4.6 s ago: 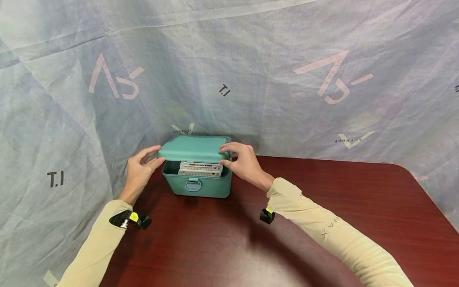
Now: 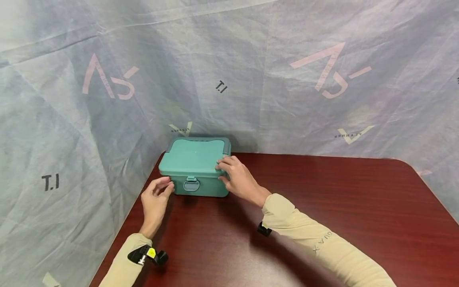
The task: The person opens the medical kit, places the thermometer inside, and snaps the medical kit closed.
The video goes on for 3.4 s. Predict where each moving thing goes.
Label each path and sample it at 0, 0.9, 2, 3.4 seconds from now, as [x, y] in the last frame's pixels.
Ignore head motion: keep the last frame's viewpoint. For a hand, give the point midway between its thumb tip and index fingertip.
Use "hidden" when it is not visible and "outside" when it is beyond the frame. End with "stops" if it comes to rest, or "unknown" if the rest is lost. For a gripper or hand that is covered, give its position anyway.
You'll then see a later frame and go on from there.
left hand: [171, 182] [186, 186] [187, 178] [191, 182]

